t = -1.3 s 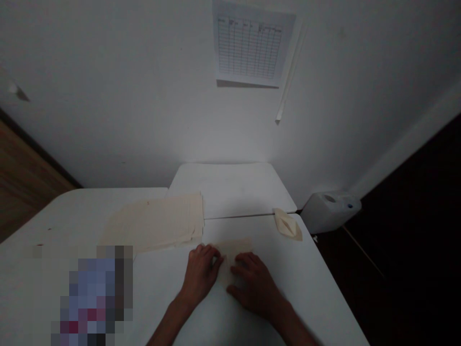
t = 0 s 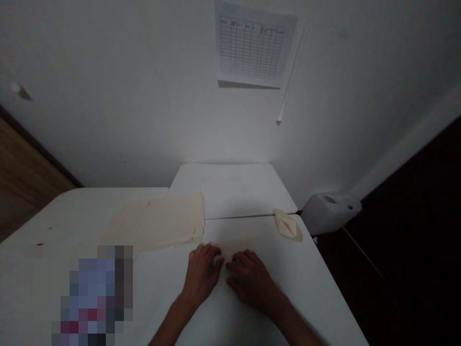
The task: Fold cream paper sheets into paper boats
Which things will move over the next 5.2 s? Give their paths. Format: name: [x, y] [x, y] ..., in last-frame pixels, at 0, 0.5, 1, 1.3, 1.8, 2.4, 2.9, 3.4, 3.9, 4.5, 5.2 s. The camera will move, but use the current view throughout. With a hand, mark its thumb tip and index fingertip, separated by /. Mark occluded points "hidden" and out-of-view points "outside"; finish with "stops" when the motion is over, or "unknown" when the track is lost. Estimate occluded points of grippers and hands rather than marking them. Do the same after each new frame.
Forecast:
left hand: [221, 258]/[222, 257] [221, 258]/[221, 261] [221, 258]/[221, 261] [221, 257]/[221, 255] [213, 303]/[229, 289] [203, 288]/[213, 272] [200, 278]/[203, 264] [225, 280]/[228, 267] [228, 283]/[231, 259] [228, 283]/[231, 258] [221, 259]/[227, 263]
right hand: [230, 282]/[226, 270] [230, 293]/[226, 269] [229, 295]/[224, 264] [229, 296]/[225, 260] [227, 293]/[226, 260] [228, 295]/[225, 260] [228, 295]/[225, 260] [242, 289]/[233, 274] [247, 287]/[236, 277] [254, 261]/[252, 247] [240, 256]/[236, 241]

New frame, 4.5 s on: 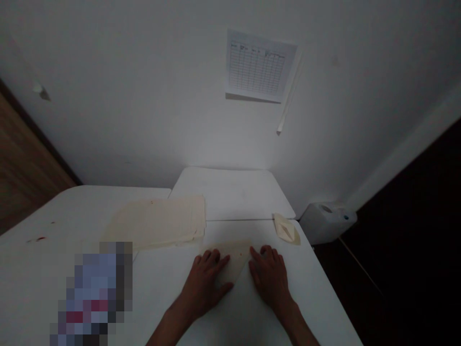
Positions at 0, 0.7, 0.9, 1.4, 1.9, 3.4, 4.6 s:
left hand: [227, 285]/[230, 259] [221, 260]/[226, 265] [218, 257]/[223, 253] [218, 257]/[223, 244] [217, 259]/[221, 243] [213, 280]/[231, 264] [205, 283]/[206, 264]
right hand: [253, 263]/[251, 249] [240, 258]/[236, 243] [238, 259]/[233, 243] [238, 261]/[234, 240] [238, 261]/[238, 248] [237, 267]/[228, 264] [243, 266]/[244, 257]

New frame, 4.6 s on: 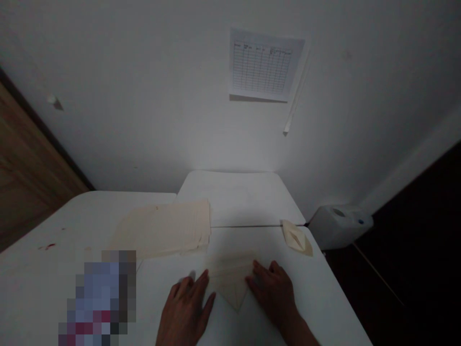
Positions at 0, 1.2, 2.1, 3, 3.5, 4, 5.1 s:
partly folded cream paper sheet: [234, 276] [238, 275] [235, 275] [235, 280] [237, 278] [241, 256] [239, 273]
left hand: [210, 296]/[211, 275] [226, 292]/[232, 274] [213, 272]/[212, 275] [215, 268]/[218, 268] [215, 267]/[216, 270] [215, 262]/[227, 257] [220, 291]/[224, 285]
right hand: [250, 277]/[251, 267] [253, 276]/[249, 271] [256, 272]/[253, 271] [251, 268]/[250, 261] [254, 264]/[254, 261] [267, 257]/[258, 256] [266, 285]/[259, 281]

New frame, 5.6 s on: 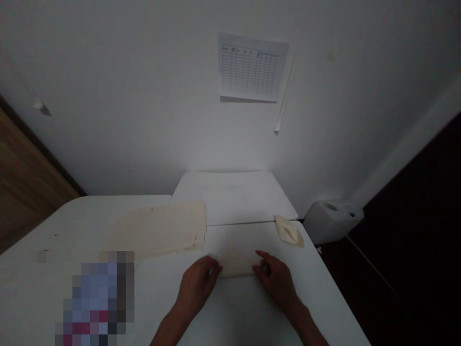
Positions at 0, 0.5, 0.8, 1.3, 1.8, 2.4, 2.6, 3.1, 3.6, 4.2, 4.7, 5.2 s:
left hand: [219, 266]/[219, 268] [219, 267]/[220, 270] [219, 266]/[220, 269] [219, 267]/[220, 270] [219, 267]/[222, 264] [220, 284]/[231, 280] [221, 281]/[233, 277] [220, 285]/[234, 281] [222, 278]/[230, 271] [227, 282]/[230, 285] [228, 276]/[230, 278] [227, 273]/[228, 271]
right hand: [256, 266]/[256, 252] [256, 266]/[256, 251] [257, 266]/[254, 254] [240, 285]/[231, 276] [239, 286]/[231, 278] [240, 286]/[232, 280] [240, 285]/[232, 279] [240, 285]/[234, 280] [240, 281]/[238, 281] [244, 276]/[237, 272] [245, 274]/[239, 261] [245, 272]/[240, 252]

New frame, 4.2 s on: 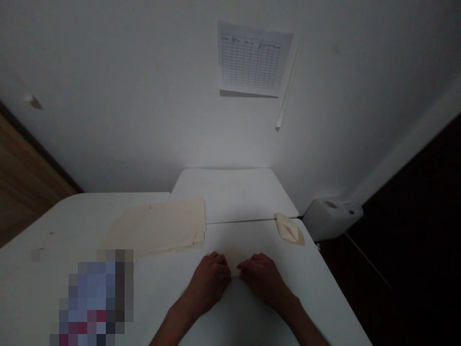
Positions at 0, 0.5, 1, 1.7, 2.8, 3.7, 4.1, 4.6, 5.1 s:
left hand: [227, 280]/[230, 284] [228, 275]/[230, 276] [227, 271]/[229, 269] [227, 271]/[229, 271] [227, 273]/[229, 270] [227, 273]/[229, 269] [226, 272]/[229, 267] stops
right hand: [244, 275]/[238, 270] [245, 273]/[240, 260] [245, 271]/[240, 251] [245, 271]/[239, 269] [252, 287]/[243, 275] [265, 282]/[259, 270] [264, 270]/[263, 266] [263, 269]/[266, 272] [266, 270]/[259, 268]

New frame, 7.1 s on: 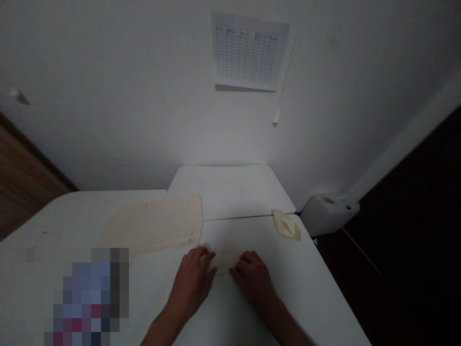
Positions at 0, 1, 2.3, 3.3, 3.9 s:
left hand: [212, 269]/[217, 258] [219, 296]/[229, 274] [213, 302]/[220, 278] [218, 306]/[214, 274] [217, 300]/[214, 273]
right hand: [234, 268]/[235, 273] [243, 280]/[233, 273] [244, 280]/[233, 272] [242, 289]/[243, 260] [254, 279]/[256, 258]

